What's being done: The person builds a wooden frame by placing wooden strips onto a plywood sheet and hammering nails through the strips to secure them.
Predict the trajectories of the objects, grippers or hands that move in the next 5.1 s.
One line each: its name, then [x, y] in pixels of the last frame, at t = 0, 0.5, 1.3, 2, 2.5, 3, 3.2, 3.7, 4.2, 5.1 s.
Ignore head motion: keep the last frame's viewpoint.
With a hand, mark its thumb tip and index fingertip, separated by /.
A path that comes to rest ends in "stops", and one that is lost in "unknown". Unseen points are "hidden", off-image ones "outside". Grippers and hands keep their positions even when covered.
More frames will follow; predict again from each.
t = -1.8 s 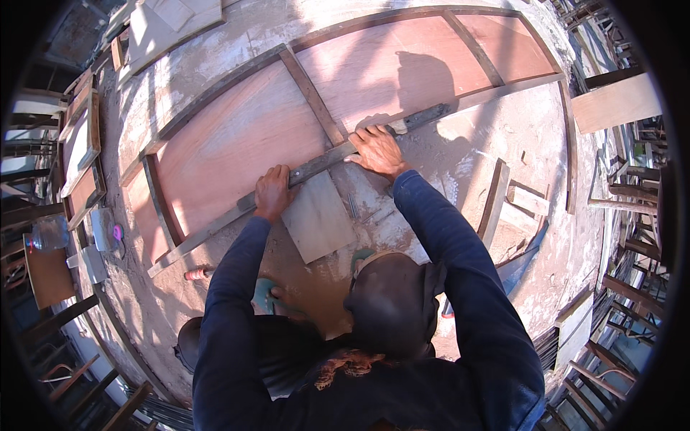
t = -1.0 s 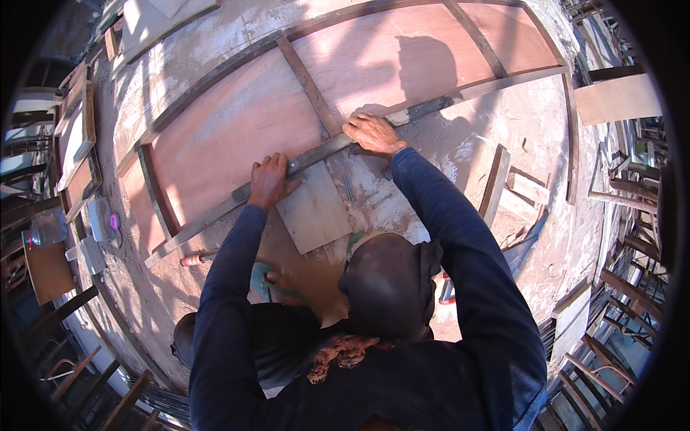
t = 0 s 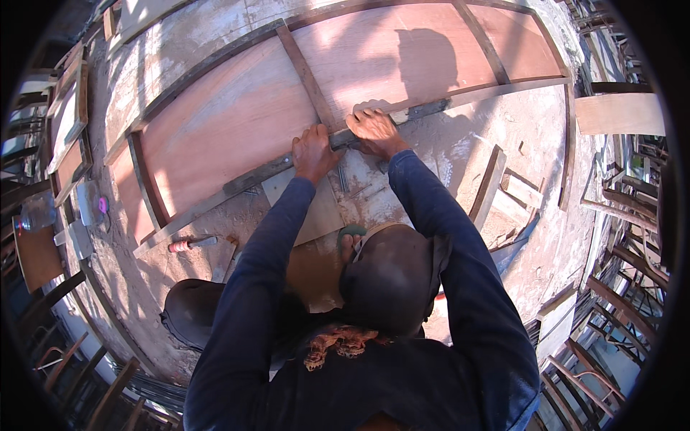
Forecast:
claw hammer with wooden handle: hidden [406, 176] [399, 187] [376, 168] [393, 194] stops
small pale plywood board: [316, 210] [316, 210] [316, 210] [316, 210] [316, 210] [316, 210] [316, 210] [316, 210] [297, 223] [289, 219]
long wooden strip with dark splice piece: [339, 139] [335, 134] [337, 140] [331, 138] [331, 137] [337, 151] [336, 149] [328, 154] [328, 150] [322, 148]
left hand: [343, 151]/[325, 136] [349, 145]/[329, 131] [343, 159]/[325, 143] [340, 156]/[320, 141] [340, 150]/[322, 138] [341, 164]/[327, 150] [334, 169]/[320, 151] [194, 218]/[184, 235] [219, 199]/[231, 189] [214, 192]/[224, 191]
right hand: [361, 141]/[354, 123] [405, 208]/[422, 194] [399, 203]/[404, 202] [379, 188]/[387, 187] [400, 214]/[411, 206] [395, 189]/[407, 177] [397, 191]/[412, 176] [356, 197]/[363, 181] [323, 211]/[340, 184] [363, 200]/[372, 191]

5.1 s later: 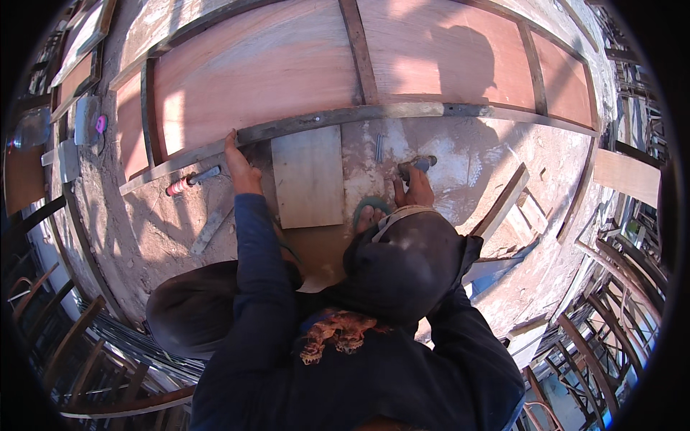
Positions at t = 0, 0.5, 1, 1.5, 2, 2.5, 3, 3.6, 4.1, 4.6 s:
small pale plywood board: [308, 177] [304, 160] [295, 195] [446, 122] [476, 165] stops
long wooden strip with dark splice piece: [367, 112] [353, 80] [351, 64] [365, 63] [365, 63] [359, 66] [358, 77] stops
left hand: [235, 129]/[243, 131] [220, 85]/[225, 92] [212, 61]/[215, 82] [235, 52]/[219, 59] [283, 34]/[271, 27] outside outside outside outside outside
right hand: [393, 176]/[404, 170] [331, 192]/[345, 169] [328, 221]/[320, 197] [442, 176]/[441, 158] [426, 189]/[435, 187] [432, 74]/[445, 59] [424, 83]/[438, 73] outside outside outside

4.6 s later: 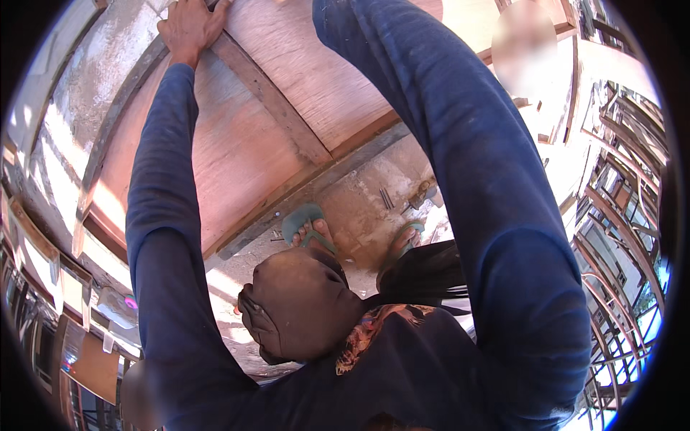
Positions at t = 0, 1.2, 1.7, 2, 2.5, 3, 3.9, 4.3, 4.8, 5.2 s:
claw hammer with wooden handle: [425, 196] [436, 201] [432, 224] [398, 258] [388, 253] [379, 234] [410, 223] [406, 217] [386, 217] [386, 217]
left hand: outside outside outside outside outside outside outside [185, 47]/[170, 31] [193, 38]/[172, 35] [197, 33]/[172, 38]
right hand: outside [433, 210]/[447, 206] [419, 245]/[426, 241] [392, 264]/[384, 261] [379, 254]/[374, 252] [373, 233]/[368, 233] [398, 232]/[399, 222] [396, 223]/[410, 220] [426, 103]/[434, 107] outside

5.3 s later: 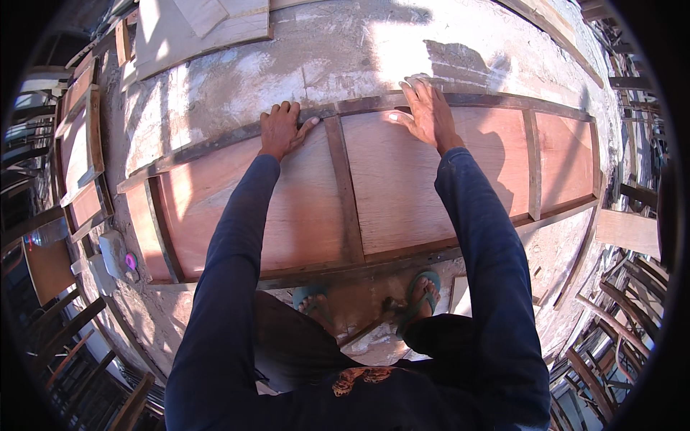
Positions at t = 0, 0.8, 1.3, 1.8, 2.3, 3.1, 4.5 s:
left hand: [315, 119]/[295, 112] [303, 101]/[292, 109] [307, 97]/[292, 103] [320, 193]/[312, 174] [318, 275]/[313, 259] [315, 270]/[310, 261] [310, 281]/[302, 269]
right hand: [396, 111]/[410, 88] [378, 113]/[386, 94] [376, 116]/[390, 91] [432, 169]/[434, 150] [429, 240]/[430, 228] [442, 245]/[446, 232] [452, 259]/[455, 242]

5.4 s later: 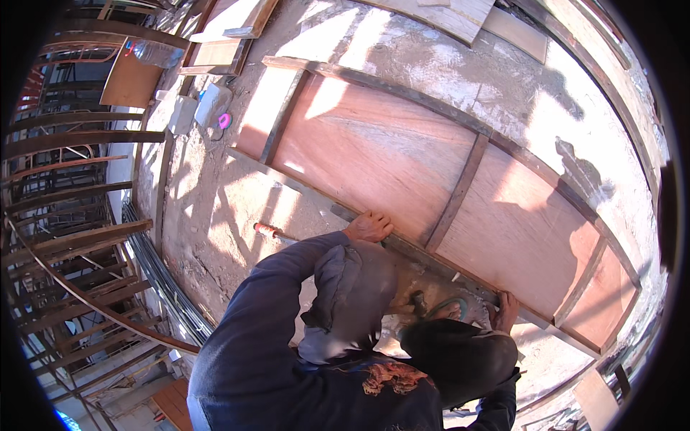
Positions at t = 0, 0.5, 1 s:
long wooden strip with dark splice piece: [423, 256] [435, 270] [435, 270]
left hand: [387, 235]/[390, 230] [300, 299]/[301, 277] unknown
right hand: [490, 310]/[502, 294] [463, 384]/[469, 378] outside

